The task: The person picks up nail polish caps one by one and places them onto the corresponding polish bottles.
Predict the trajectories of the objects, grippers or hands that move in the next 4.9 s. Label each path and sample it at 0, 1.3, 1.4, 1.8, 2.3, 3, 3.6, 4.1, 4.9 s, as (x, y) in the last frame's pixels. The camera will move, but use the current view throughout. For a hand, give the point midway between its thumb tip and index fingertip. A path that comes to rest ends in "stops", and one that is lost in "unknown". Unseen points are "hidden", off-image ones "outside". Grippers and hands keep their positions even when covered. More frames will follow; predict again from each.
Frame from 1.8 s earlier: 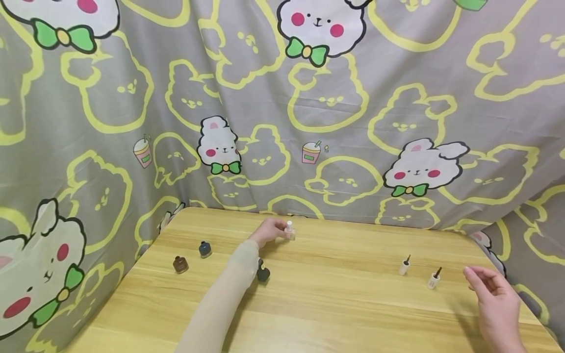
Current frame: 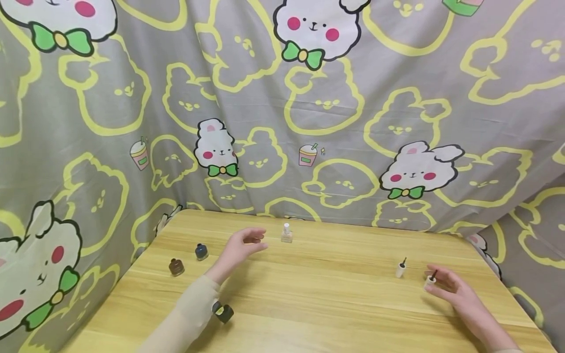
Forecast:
dark red nail polish bottle: (176, 267) (176, 267) (176, 267) (176, 267) (176, 267) (176, 267) (178, 268) (187, 269) (216, 264)
white cap with red polish brush: (430, 281) (431, 283) (431, 283) (433, 283) (434, 283) (434, 279) (424, 280) (410, 283) (396, 283)
left hand: (266, 239) (214, 266) (210, 267) (198, 271) (174, 276) (166, 267) (176, 267) (187, 269) (218, 267)
right hand: (431, 278) (428, 284) (428, 284) (430, 283) (432, 283) (431, 280) (423, 283) (410, 285) (395, 287)

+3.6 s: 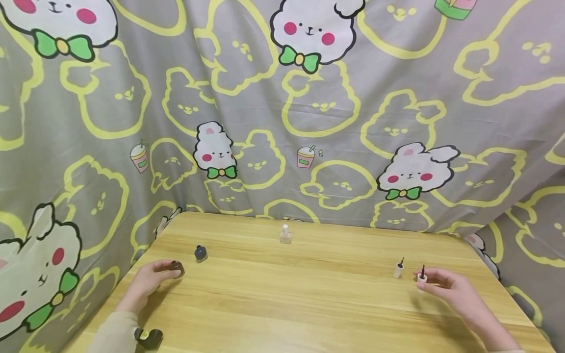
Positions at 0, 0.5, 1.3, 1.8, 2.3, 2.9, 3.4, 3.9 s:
dark red nail polish bottle: (177, 269) (186, 270) (214, 265) (235, 260) (250, 256) (272, 253) (289, 253) (304, 255)
white cap with red polish brush: (421, 279) (407, 282) (394, 283) (384, 281) (377, 277) (371, 272) (366, 271) (362, 269)
left hand: (176, 268) (186, 270) (217, 268) (239, 262) (255, 258) (277, 254) (294, 256) (310, 259)
right hand: (420, 282) (407, 285) (392, 287) (383, 284) (375, 280) (368, 274) (363, 272) (362, 272)

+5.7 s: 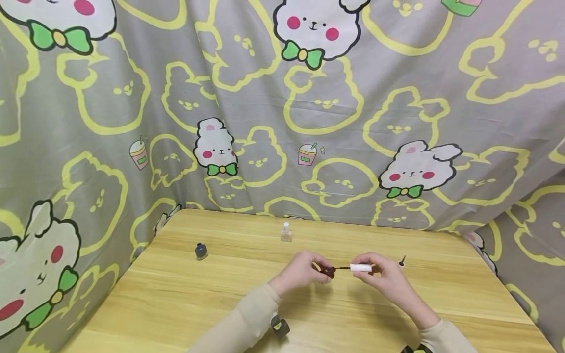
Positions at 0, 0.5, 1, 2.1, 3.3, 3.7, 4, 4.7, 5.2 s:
dark red nail polish bottle: (328, 272) (329, 274) (329, 275) (335, 281) (334, 271) stops
white cap with red polish brush: (359, 268) (357, 269) (359, 268) (351, 276) (342, 260) stops
left hand: (333, 279) (335, 281) (335, 282) (343, 288) (341, 276) stops
right hand: (355, 271) (353, 272) (355, 272) (345, 281) (351, 259) (345, 259) (344, 262) (347, 262) (349, 257)

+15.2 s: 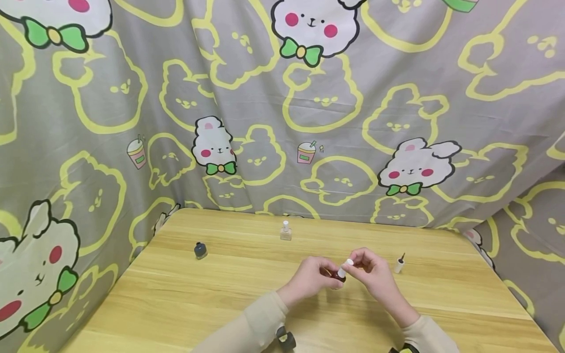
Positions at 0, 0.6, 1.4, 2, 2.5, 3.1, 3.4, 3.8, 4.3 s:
dark red nail polish bottle: (339, 277) (338, 275) (337, 272) (329, 259) (326, 248) (318, 241) (315, 239) stops
white cap with red polish brush: (346, 267) (344, 264) (343, 263) (334, 249) (329, 238) (320, 232) (317, 230) stops
left hand: (345, 283) (345, 280) (343, 277) (335, 262) (331, 251) (323, 245) (320, 242) stops
right hand: (348, 266) (347, 260) (347, 261) (359, 252) (383, 249) (403, 255) (409, 257) (422, 257) (426, 258)

